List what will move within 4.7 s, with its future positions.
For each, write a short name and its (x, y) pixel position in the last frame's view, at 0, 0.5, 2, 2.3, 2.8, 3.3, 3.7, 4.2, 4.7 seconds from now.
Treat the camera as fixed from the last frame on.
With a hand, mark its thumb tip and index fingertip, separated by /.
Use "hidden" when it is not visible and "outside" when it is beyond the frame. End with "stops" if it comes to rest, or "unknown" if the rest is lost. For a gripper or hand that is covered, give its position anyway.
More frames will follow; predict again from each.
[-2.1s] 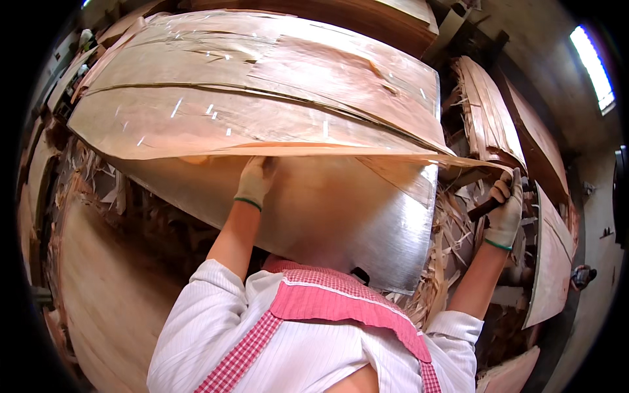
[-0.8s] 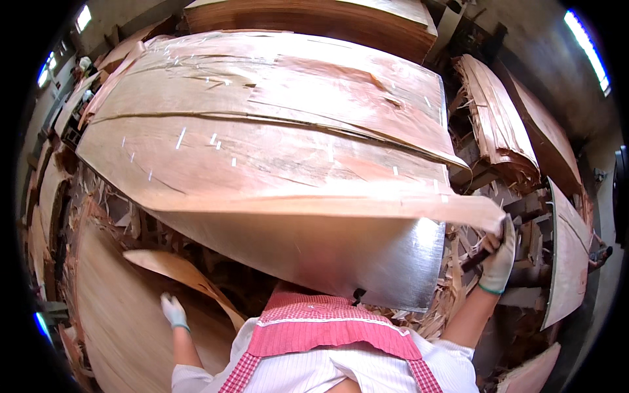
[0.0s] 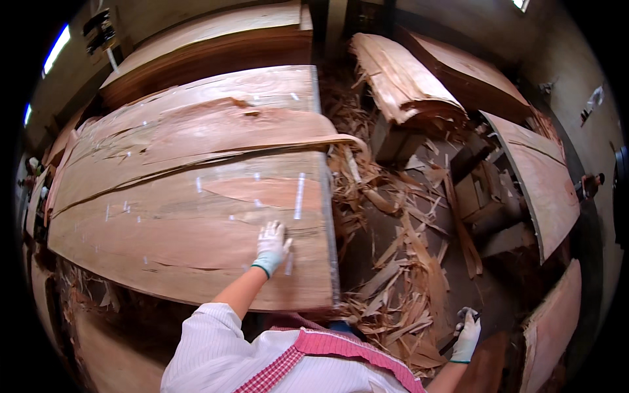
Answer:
small dark knife: (449, 344) (458, 286) (319, 127) (351, 66) (296, 42) (231, 24) (179, 19) (299, 102) (304, 103)
pink veneer piece with knot: (241, 126) (241, 126) (227, 149) (238, 136) (314, 91) (327, 40) (256, 82) (228, 148) (228, 148)
left hand: (289, 240)/(282, 225) (327, 209)/(325, 208) (306, 195)/(294, 201) (252, 138)/(231, 125) (345, 90)/(326, 77) (355, 67)/(353, 67) (268, 93)/(275, 96) (227, 158)/(230, 165) (259, 166)/(259, 173)
right hand: (470, 311)/(466, 311) (465, 259)/(461, 260) (325, 125)/(318, 123) (353, 65)/(345, 62) unknown

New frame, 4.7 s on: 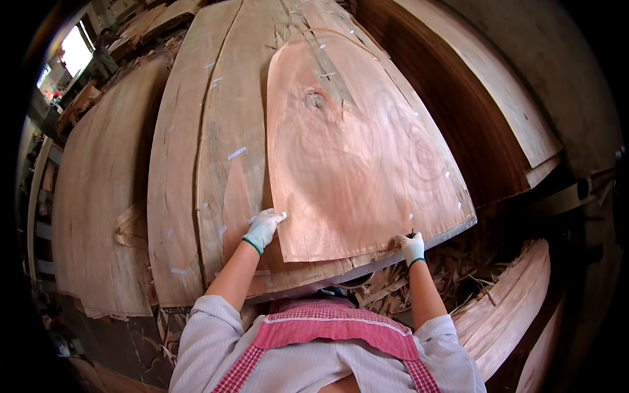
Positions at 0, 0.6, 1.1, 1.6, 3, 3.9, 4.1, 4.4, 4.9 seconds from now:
small dark knife: (411, 235) (425, 239) (439, 227) (423, 239) (423, 242) (444, 280) (465, 278) (489, 260) (498, 191)
pink veneer piece with knot: (334, 157) (336, 162) (347, 167) (339, 168) (339, 166) (329, 151) stops
left hand: (286, 212)/(285, 214) (292, 218)/(293, 221) (302, 223)/(299, 225) (299, 230)/(288, 226) (298, 228)/(287, 225) (312, 230)/(305, 217) (319, 230)/(305, 214) (348, 199)/(335, 185) (431, 159)/(425, 150)
right hand: (399, 234)/(409, 237) (416, 233)/(419, 234) (429, 222)/(431, 220) (414, 235)/(414, 239) (415, 237)/(416, 239) (457, 266)/(450, 269) (477, 268)/(471, 270) (497, 249)/(491, 252) (499, 187)/(495, 194)

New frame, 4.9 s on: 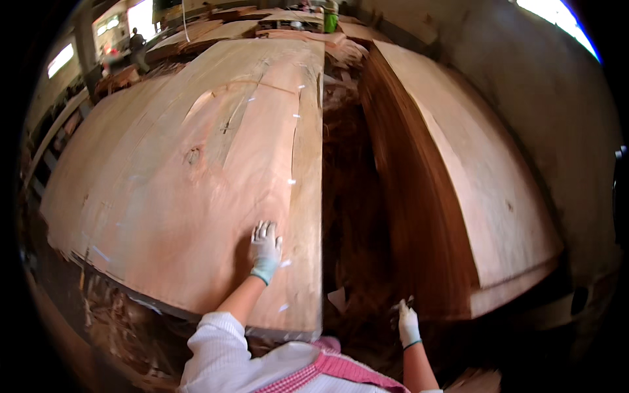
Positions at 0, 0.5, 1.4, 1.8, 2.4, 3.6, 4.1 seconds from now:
small dark knife: (401, 307) (400, 240) (260, 110) (160, 160) (131, 274) (207, 126) (188, 219)
left hand: (284, 236)/(278, 222) (281, 223)/(272, 217) (172, 221)/(167, 228) (134, 271)/(130, 280) (136, 284)/(131, 292) (154, 202)/(145, 205) (221, 292)/(225, 296)
right hand: (404, 302)/(395, 310) (399, 242)/(398, 249) (263, 110)/(268, 111) (164, 160)/(162, 159) (133, 261)/(134, 260) (210, 127)/(203, 128) (193, 215)/(194, 212)

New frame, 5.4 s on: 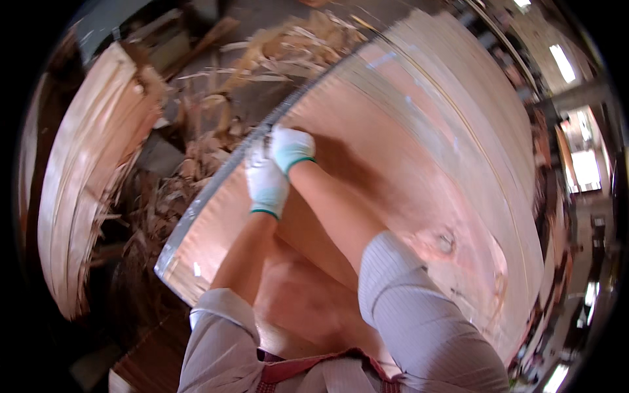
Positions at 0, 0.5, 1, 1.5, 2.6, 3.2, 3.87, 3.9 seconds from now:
small dark knife: (269, 136) (357, 199) (391, 210) (442, 225) (493, 284) (497, 247) (501, 250) (501, 251)
left hand: (271, 155)/(265, 139) (313, 173)/(313, 154) (377, 200)/(383, 183) (436, 218)/(444, 205) (442, 222)/(444, 206) stops
right hand: (275, 138)/(279, 140) (361, 207)/(365, 207) (400, 217)/(401, 215) (448, 233)/(448, 230) (494, 285)/(498, 280) (499, 256)/(502, 249) stops

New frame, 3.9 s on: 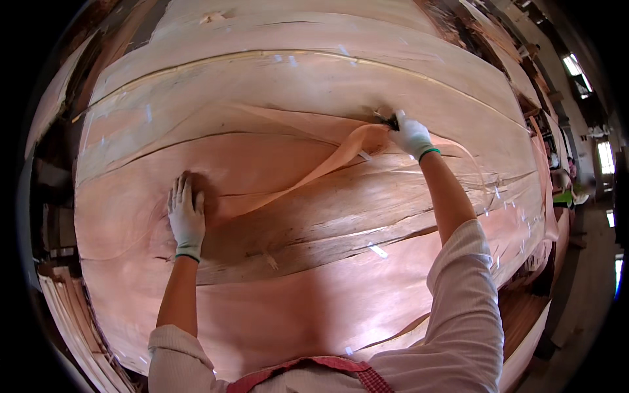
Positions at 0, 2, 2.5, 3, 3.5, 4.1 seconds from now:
small dark knife: (388, 122) hidden hidden (593, 296) hidden hidden
pink veneer piece with knot: (255, 175) (167, 140) outside (513, 331) (542, 234) (515, 211)
left hand: (200, 193)/(189, 176) (103, 313)/(93, 302) outside/(178, 386) (441, 275)/(445, 248) (488, 215)/(503, 198) (443, 224)/(447, 210)

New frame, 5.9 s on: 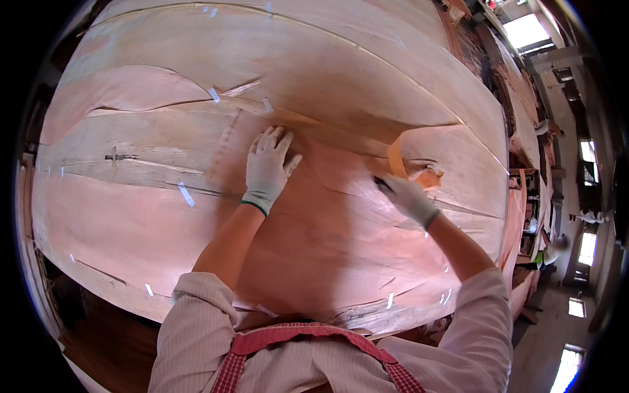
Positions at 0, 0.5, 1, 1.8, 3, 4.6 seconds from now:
small dark knife: (381, 184) (381, 218) (368, 149) (400, 306) (129, 76) (185, 141)
pink veneer piece with knot: (339, 172) (339, 172) (349, 177) (313, 347) (84, 150) (149, 132)
left hand: (298, 155)/(289, 129) (301, 156)/(293, 133) (299, 167)/(304, 155) (220, 259)/(181, 216) (104, 177)/(108, 167) (109, 153)/(98, 137)
right hand: (382, 185)/(382, 181) (381, 215)/(387, 207) (371, 159)/(376, 154) (408, 300)/(410, 297) (127, 84)/(130, 68) (179, 137)/(184, 142)

